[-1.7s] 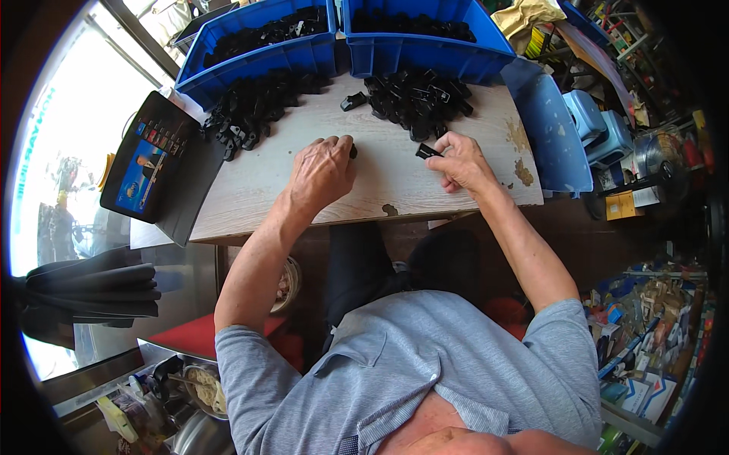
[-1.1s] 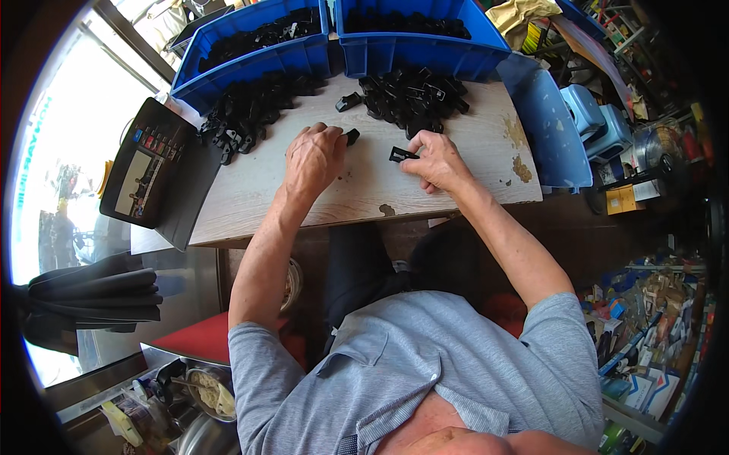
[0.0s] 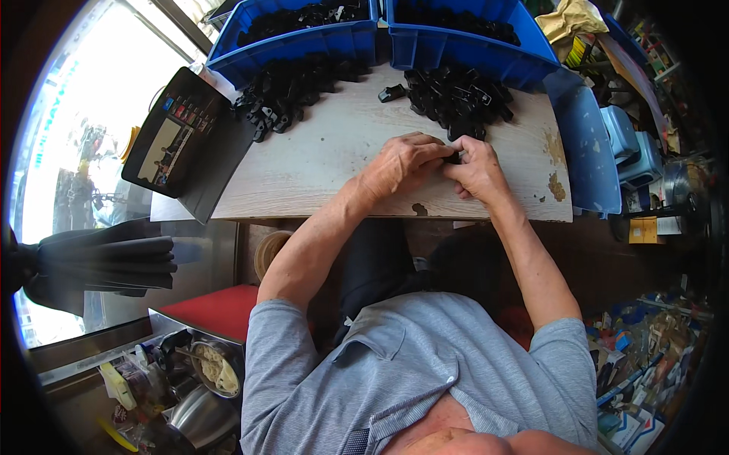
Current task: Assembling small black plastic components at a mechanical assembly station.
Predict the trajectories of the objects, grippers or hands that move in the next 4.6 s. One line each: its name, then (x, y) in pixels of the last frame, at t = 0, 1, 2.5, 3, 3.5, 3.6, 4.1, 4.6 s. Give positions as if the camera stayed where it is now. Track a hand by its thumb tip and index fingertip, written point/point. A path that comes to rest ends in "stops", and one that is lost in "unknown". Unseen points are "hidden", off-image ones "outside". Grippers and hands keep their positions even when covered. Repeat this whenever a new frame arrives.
black plastic housing: (454, 157) (453, 156) (457, 152) (549, 149) hidden hidden hidden hidden
black plastic lever piece: (449, 159) (449, 156) (448, 149) (548, 141) hidden hidden hidden hidden
black plastic housing: hidden hidden hidden (479, 130) (478, 128) (480, 128) (463, 150) (444, 148)
left hand: (436, 161)/(452, 149) (432, 159)/(449, 148) (352, 122)/(344, 109) (272, 130)/(266, 131) (296, 139)/(290, 132) (294, 136)/(288, 127) (427, 160)/(434, 139) (427, 147)/(428, 144)
right hand: (444, 168)/(447, 157) (441, 166)/(444, 154) (449, 160)/(457, 151) (543, 141)/(547, 143) (472, 132)/(485, 131) (473, 129)/(484, 131) (471, 152)/(476, 164) (439, 156)/(439, 148)

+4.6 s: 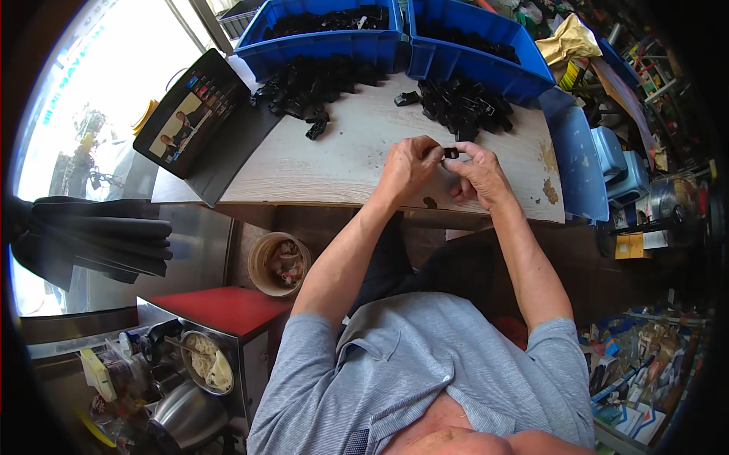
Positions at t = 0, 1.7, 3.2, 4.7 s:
black plastic lever piece: (317, 130) (441, 160) hidden hidden
black plastic housing: hidden hidden (462, 140) (478, 148)
left hand: (438, 149)/(437, 147) (422, 172)/(442, 152) (352, 130)/(358, 124) (359, 126)/(360, 113)
right hand: (449, 157)/(447, 152) (434, 169)/(436, 157) (462, 133)/(470, 139) (477, 156)/(482, 149)

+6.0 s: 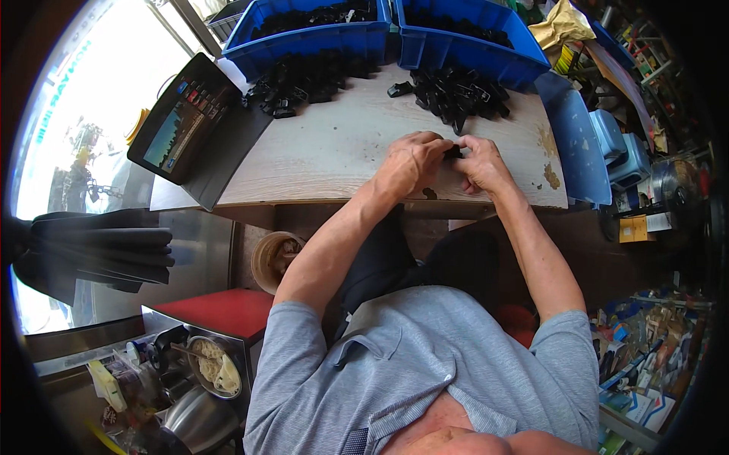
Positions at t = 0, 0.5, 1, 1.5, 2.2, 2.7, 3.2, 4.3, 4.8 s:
black plastic housing: (457, 152) (458, 155) (493, 142) hidden hidden hidden hidden hidden hidden
black plastic lever piece: (449, 152) (455, 155) (486, 136) hidden hidden hidden hidden hidden hidden
black plastic lever piece: hidden hidden hidden (312, 111) (317, 106) (406, 130) (440, 145) (449, 136) hidden
left hand: (437, 154)/(449, 141) (431, 173)/(455, 146) (302, 122)/(298, 102) (302, 119)/(306, 105) (312, 113)/(311, 102) (396, 138)/(400, 122) (428, 143)/(442, 135) (324, 109)/(334, 88) (323, 120)/(332, 101)
right hand: (451, 162)/(450, 151) (451, 164)/(447, 153) (490, 146)/(492, 142) (481, 127)/(485, 131) (452, 140)/(460, 137) (449, 144)/(453, 138) (448, 151)/(447, 140) (458, 147)/(462, 142) (520, 122)/(526, 121)

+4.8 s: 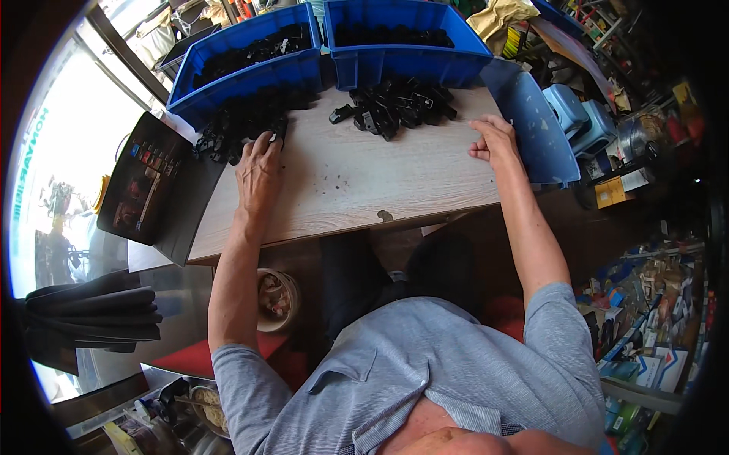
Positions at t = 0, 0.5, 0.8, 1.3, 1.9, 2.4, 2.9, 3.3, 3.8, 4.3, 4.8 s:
black plastic housing: hidden (439, 124) (429, 149) (426, 146) (419, 155) (418, 157) (417, 155) (416, 158) (465, 141) (506, 129) (506, 129)
black plastic lever piece: (273, 136) (282, 145) (310, 152) (367, 156) (411, 158) (417, 160) (415, 157) (405, 158) (458, 140) (502, 127) (502, 127)
black plastic lever piece: hidden hidden hidden hidden hidden hidden hidden hidden hidden (299, 134) (344, 154)
left hand: (273, 158)/(278, 138) (284, 152)/(283, 139) (310, 158)/(308, 144) (366, 163)/(364, 147) (399, 160)/(412, 150) (405, 169)/(417, 152) (407, 175)/(416, 154) (384, 159)/(386, 138) (280, 132)/(274, 131) (294, 143)/(293, 127) (342, 163)/(339, 145)
right hand: (471, 120)/(478, 117) (444, 120)/(455, 126) (428, 145)/(441, 151) (427, 154)/(429, 138) (409, 167)/(415, 160) (418, 167)/(416, 160) (419, 166)/(409, 154) (410, 167)/(411, 156) (491, 121)/(494, 125) (445, 117)/(450, 122) (450, 139)/(454, 140)

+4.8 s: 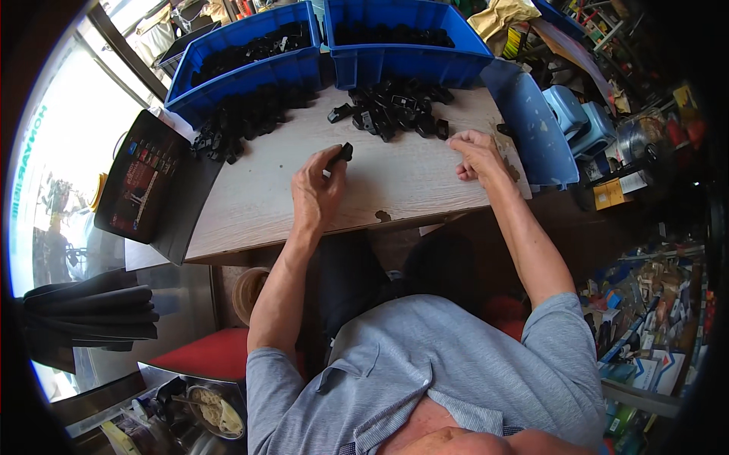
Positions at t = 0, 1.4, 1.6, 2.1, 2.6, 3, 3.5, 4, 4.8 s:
black plastic housing: (442, 130) (420, 163) (417, 167) (414, 167) (432, 151) (497, 126) hidden hidden hidden
black plastic lever piece: (342, 155) (411, 169) (412, 170) (403, 165) (423, 147) (494, 120) hidden hidden hidden
black plastic housing: hidden hidden hidden hidden hidden (443, 98) (443, 98) (449, 101) (419, 160)
black plastic lever piece: hidden hidden hidden hidden hidden (303, 128) (312, 131) (330, 136) (412, 164)
left hand: (340, 163)/(337, 146) (401, 170)/(414, 161) (395, 176)/(413, 160) (329, 122)/(335, 105) (303, 122)/(306, 117) (290, 121)/(292, 117) (304, 140)/(317, 129) (321, 144)/(323, 134) (401, 165)/(411, 154)
right hand: (448, 140)/(452, 141) (417, 179)/(414, 167) (418, 179)/(412, 167) (413, 178)/(415, 167) (430, 156)/(434, 154) (495, 122)/(497, 125) (447, 108)/(460, 101) (448, 105)/(457, 104) (417, 173)/(417, 165)

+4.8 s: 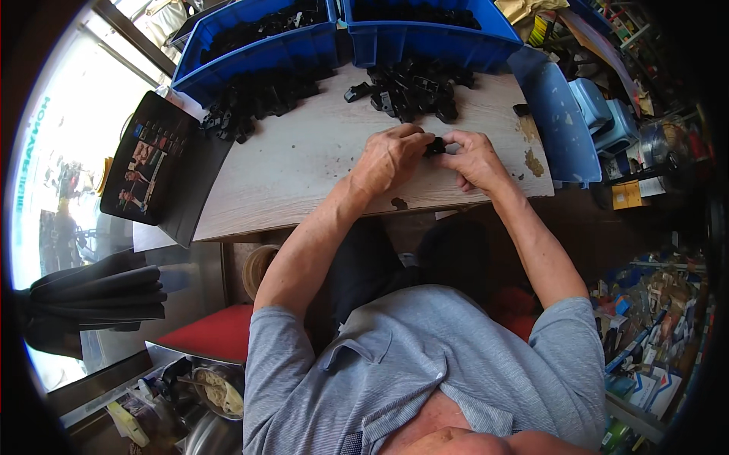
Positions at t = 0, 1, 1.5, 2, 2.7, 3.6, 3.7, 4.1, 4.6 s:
black plastic lever piece: hidden hidden hidden hidden (314, 104) (326, 105) (325, 106) (328, 106) (374, 115)
left hand: (420, 148)/(431, 138) (420, 161)/(434, 143) (340, 104)/(335, 86) (323, 106)/(313, 102) (304, 103)/(298, 99) (318, 109)/(309, 112) (317, 108)/(308, 110) (324, 114)/(320, 103) (372, 121)/(372, 110)
right hand: (437, 159)/(437, 149) (437, 156)/(435, 144) (447, 145)/(451, 141) (518, 115)/(518, 117) (449, 105)/(454, 107) (449, 112)/(455, 116) (449, 112)/(455, 116) (445, 120)/(454, 120) (454, 130)/(453, 133)

